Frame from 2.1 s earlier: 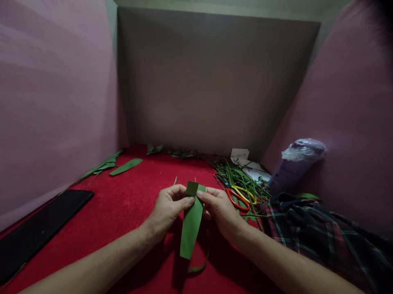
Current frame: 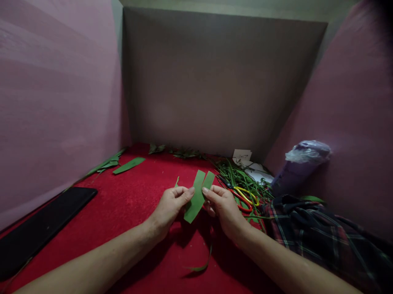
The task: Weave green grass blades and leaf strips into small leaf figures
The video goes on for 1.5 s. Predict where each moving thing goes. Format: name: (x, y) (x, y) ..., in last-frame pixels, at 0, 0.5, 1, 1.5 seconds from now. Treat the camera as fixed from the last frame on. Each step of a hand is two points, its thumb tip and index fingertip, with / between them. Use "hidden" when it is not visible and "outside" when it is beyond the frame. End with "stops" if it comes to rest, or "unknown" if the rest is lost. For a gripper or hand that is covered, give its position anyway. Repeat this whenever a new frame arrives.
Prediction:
green leaf blade: (198, 198) (202, 191) (205, 183) (212, 185)

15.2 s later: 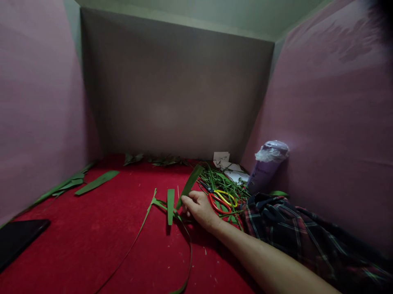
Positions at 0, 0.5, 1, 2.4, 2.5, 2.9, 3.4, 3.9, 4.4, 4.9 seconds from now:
green leaf blade: (189, 185) (188, 185) (188, 185) (162, 197) (162, 199) (162, 213) (168, 222) (168, 221) (168, 224) (170, 228)
right hand: (183, 197)/(186, 210) (182, 198)/(184, 210) (181, 198)/(185, 209) (155, 208)/(160, 221) (156, 214)/(161, 227) (161, 216)/(169, 232) (173, 187)/(179, 199) (177, 188)/(182, 198) (177, 187)/(182, 199) (175, 186)/(179, 195)

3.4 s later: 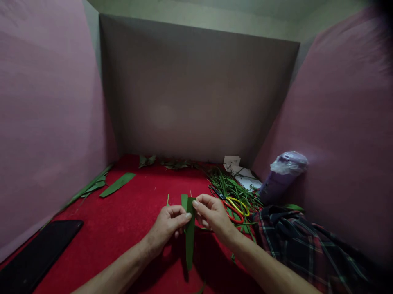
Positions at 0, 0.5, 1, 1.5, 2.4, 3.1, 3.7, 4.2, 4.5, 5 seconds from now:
green leaf blade: (190, 233) (189, 231) (189, 233) (192, 239) (195, 251) (194, 254) (191, 243) (197, 247) stops
left hand: (191, 214)/(187, 224) (189, 211)/(185, 223) (190, 212)/(186, 224) (193, 215)/(188, 227) (188, 209)/(186, 215) stops
right hand: (194, 200)/(198, 210) (196, 199)/(200, 208) (196, 199)/(200, 209) (195, 199)/(197, 206) (188, 209)/(194, 216) (192, 209)/(195, 216) (192, 206)/(195, 216) (193, 211)/(196, 217) stops

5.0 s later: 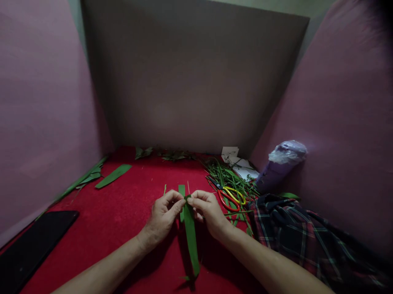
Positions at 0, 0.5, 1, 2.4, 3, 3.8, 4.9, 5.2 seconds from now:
green leaf blade: (191, 235) (191, 234) (191, 230) (187, 212) (187, 205) (188, 199) (201, 186) (197, 188)
narrow green leaf strip: hidden hidden hidden hidden hidden hidden (187, 192) (172, 176)
left hand: (185, 201)/(184, 206) (185, 200)/(185, 203) (187, 203)/(188, 207) (185, 201)/(184, 208) (185, 202)/(184, 208) (185, 202)/(183, 208) (185, 207)/(181, 213) (170, 188)/(166, 196)
right hand: (189, 200)/(193, 205) (190, 198)/(195, 204) (191, 197)/(196, 203) (190, 196)/(193, 204) (190, 195)/(193, 203) (190, 194)/(193, 203) (201, 186)/(205, 192) (199, 186)/(202, 194)

